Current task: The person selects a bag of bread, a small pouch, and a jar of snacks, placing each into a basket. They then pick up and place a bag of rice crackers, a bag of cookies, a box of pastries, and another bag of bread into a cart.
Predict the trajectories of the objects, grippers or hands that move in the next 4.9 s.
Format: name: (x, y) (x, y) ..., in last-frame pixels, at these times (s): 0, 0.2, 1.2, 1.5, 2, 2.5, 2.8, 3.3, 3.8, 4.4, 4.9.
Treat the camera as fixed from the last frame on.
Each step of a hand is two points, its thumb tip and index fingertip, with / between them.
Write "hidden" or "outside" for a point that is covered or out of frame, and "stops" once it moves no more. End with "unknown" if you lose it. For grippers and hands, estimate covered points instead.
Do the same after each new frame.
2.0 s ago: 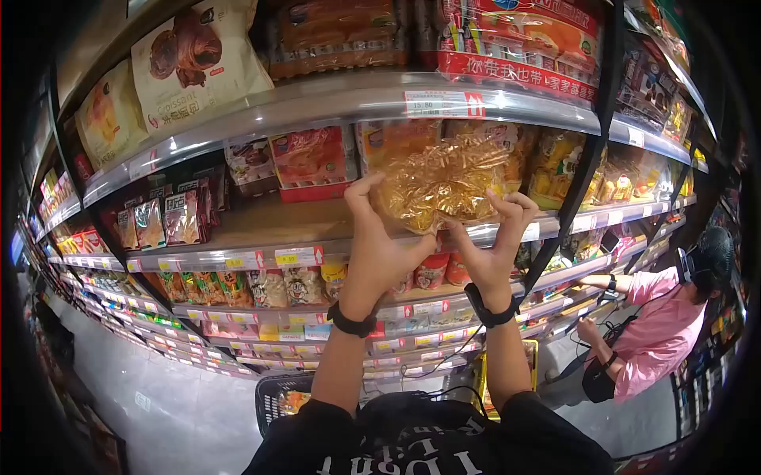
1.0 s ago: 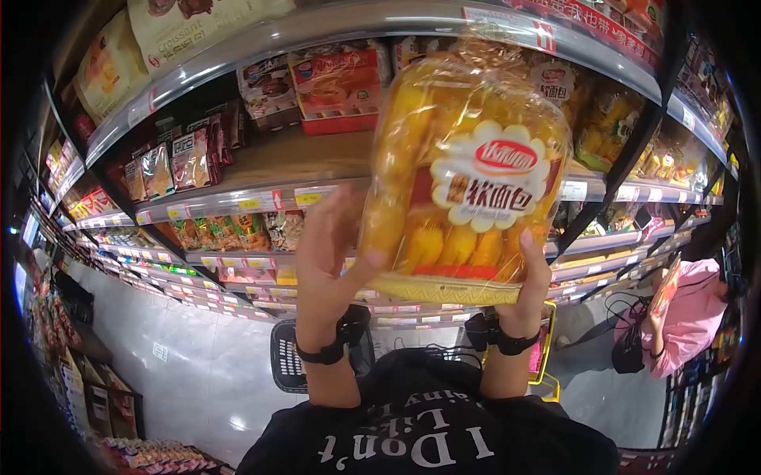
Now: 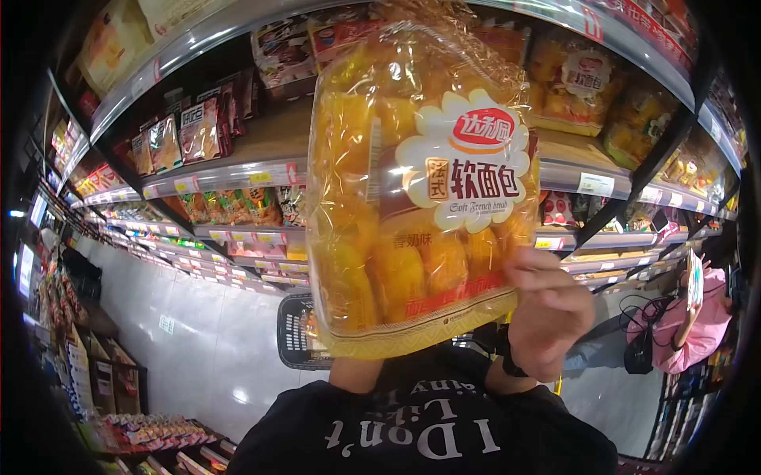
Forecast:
yellow bag of soft French bread: (422, 196) (419, 196) (401, 197) (401, 197) (398, 206) (393, 209) (487, 233) (377, 285) (326, 334) (314, 325) (316, 319)
right hand: (533, 369)/(541, 287) (507, 337)/(550, 264) (491, 323)/(530, 221) (491, 324)/(530, 220) (492, 335)/(536, 228) (488, 333)/(530, 228) (519, 323)/(506, 225) (449, 272)/(409, 270) (340, 337)/(339, 321) (381, 369)/(386, 365) (388, 380)/(395, 378)

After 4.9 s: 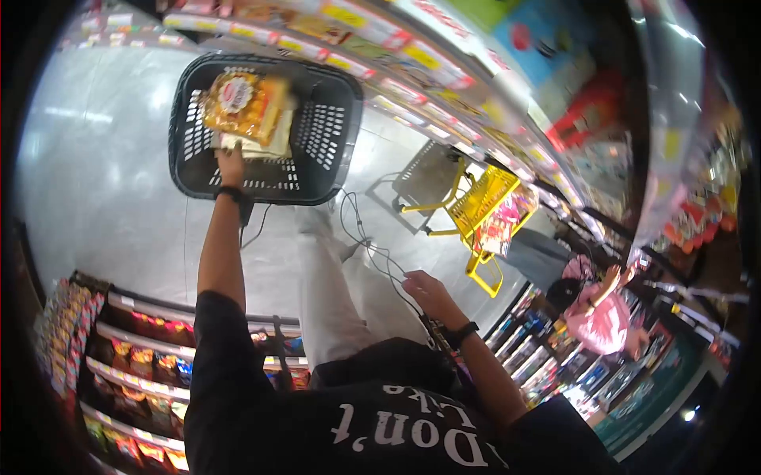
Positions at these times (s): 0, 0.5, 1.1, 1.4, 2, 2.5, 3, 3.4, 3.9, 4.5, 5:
small white pouch with red fruit print: (668, 247) (668, 247) (668, 247) (668, 247) (668, 247) (670, 254) (672, 262) (655, 312) (624, 353) (610, 376) (613, 381)
left hand: (239, 141)/(232, 140) (293, 255)/(293, 239) (497, 370)/(496, 355) (555, 364)/(551, 347) (615, 284)/(600, 262) (633, 268)/(627, 254) (623, 275)/(610, 257) (636, 335)/(641, 309) (618, 370)/(626, 341) (603, 387)/(596, 380) (603, 383)/(601, 367)
right hand: (406, 286)/(408, 277) (431, 336)/(430, 323) (565, 370)/(568, 353) (645, 339)/(652, 319) (681, 238)/(686, 231) (670, 244)/(676, 236) (674, 259)/(677, 261) (654, 328)/(650, 291) (605, 371)/(602, 332) (597, 372)/(594, 347) (603, 379)/(600, 357)

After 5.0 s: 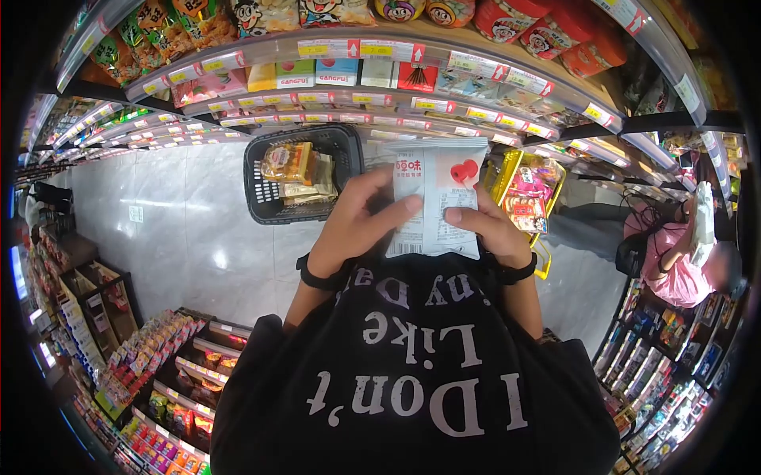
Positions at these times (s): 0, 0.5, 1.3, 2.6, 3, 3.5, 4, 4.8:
small white pouch with red fruit print: (435, 198) (440, 192) (480, 114) hidden hidden (615, 78) stops
orange-lidded snack jar: (593, 56) (593, 56) (593, 56) (595, 60) (633, 79) (518, 153) (446, 196) (402, 166)
left hand: (416, 203)/(412, 189) (412, 175)/(418, 179) (408, 148)/(439, 127) (371, 169)/(401, 142) (374, 190)/(400, 163) (420, 191)/(433, 133) (435, 178)/(438, 146) (376, 132)/(401, 132)
right hand: (446, 211)/(429, 188) (451, 205)/(432, 180) (486, 144)/(482, 110) (595, 48)/(625, 52) (609, 66)/(639, 75) (562, 154)/(540, 94) (457, 191)/(466, 126) (448, 160)/(458, 111)

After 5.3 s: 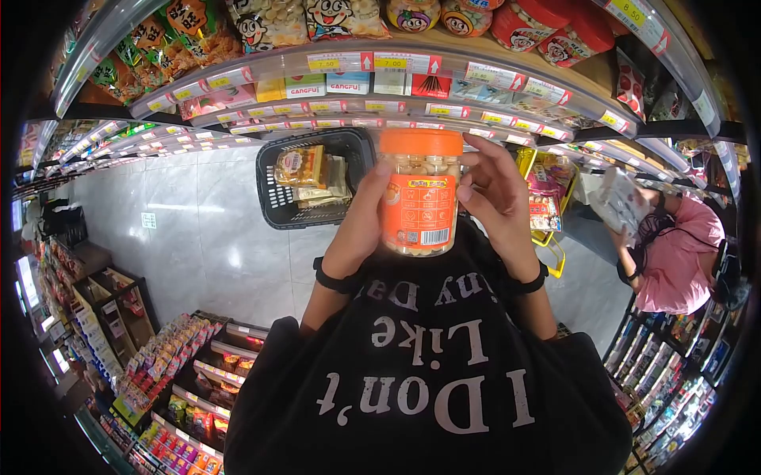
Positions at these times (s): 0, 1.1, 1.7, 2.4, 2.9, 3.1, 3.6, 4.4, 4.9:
orange-lidded snack jar: (421, 192) (456, 226) (454, 229) (297, 199) (301, 200) (294, 199) (291, 197) hidden hidden
left hand: (382, 159)/(419, 154) (389, 188)/(434, 165) (368, 179)/(440, 172) (286, 197)/(299, 193) (299, 192)/(302, 211) (294, 191)/(294, 207) (324, 205)/(321, 206) (413, 379)/(414, 374) (425, 390)/(419, 382)
right hand: (455, 193)/(468, 138) (502, 232)/(505, 148) (498, 235)/(492, 147) (421, 205)/(415, 175) (406, 196)/(418, 196) (432, 207)/(439, 208) (440, 276)/(443, 271) (471, 458)/(474, 453) (494, 473)/(494, 470)

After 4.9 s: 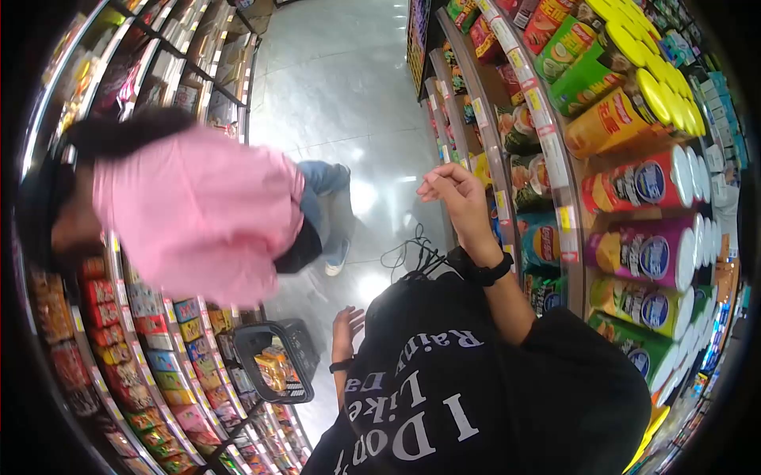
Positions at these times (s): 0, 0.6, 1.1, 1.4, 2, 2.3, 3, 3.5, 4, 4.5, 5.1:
large white pastry multipack bag: (223, 182) (223, 182) (223, 182) (223, 182) (224, 188) (234, 188) (221, 159) (209, 93) (185, 50) (157, 45) (131, 37)
left hand: (346, 308)/(355, 307) (307, 193)/(317, 198) (231, 153)/(238, 155) (222, 192)/(233, 191) (262, 144)/(268, 142) (267, 127)/(272, 125) (254, 129)/(261, 130) (203, 100)/(206, 109) (187, 42)/(178, 56) (155, 35)/(145, 55) (139, 36)/(120, 58)
right hand: (432, 175)/(427, 178) (410, 58)/(410, 61) (286, 19)/(286, 23) (196, 85)/(197, 86) (215, 167)/(207, 177) (226, 169)/(220, 172) (213, 143)/(219, 140) (208, 62)/(207, 68) (203, 22)/(199, 27) (178, 24)/(170, 32) (150, 20)/(150, 22)

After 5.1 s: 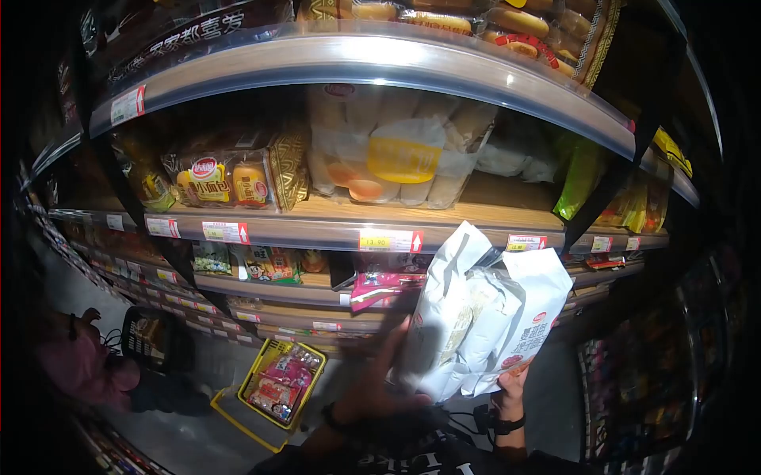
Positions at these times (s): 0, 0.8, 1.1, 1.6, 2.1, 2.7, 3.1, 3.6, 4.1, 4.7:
large white pastry multipack bag: (482, 315) (540, 196) (540, 176) (531, 165) (525, 163) (511, 196) (511, 196) hidden hidden hidden
red and orange bag of rice crackers: (274, 397) (274, 397) (274, 397) (274, 397) (274, 397) (274, 397) (274, 397) (274, 396) (272, 390) (314, 407)
left hand: (427, 404)/(404, 325) (501, 310)/(491, 226) (513, 269)/(491, 186) (506, 241)/(478, 186) (506, 238)/(488, 181) (415, 349)/(405, 329) (313, 420)/(319, 422) (283, 408)/(281, 410) (277, 398)/(283, 404) (307, 425)/(311, 423)
right hand: (503, 376)/(518, 338) (577, 249)/(568, 236) (582, 201)/(575, 192) (569, 181)/(561, 180) (551, 203)/(564, 180) (492, 285)/(515, 260) (405, 354)/(397, 347) (444, 384)/(444, 381) (437, 387)/(439, 391) (463, 362)/(460, 364)

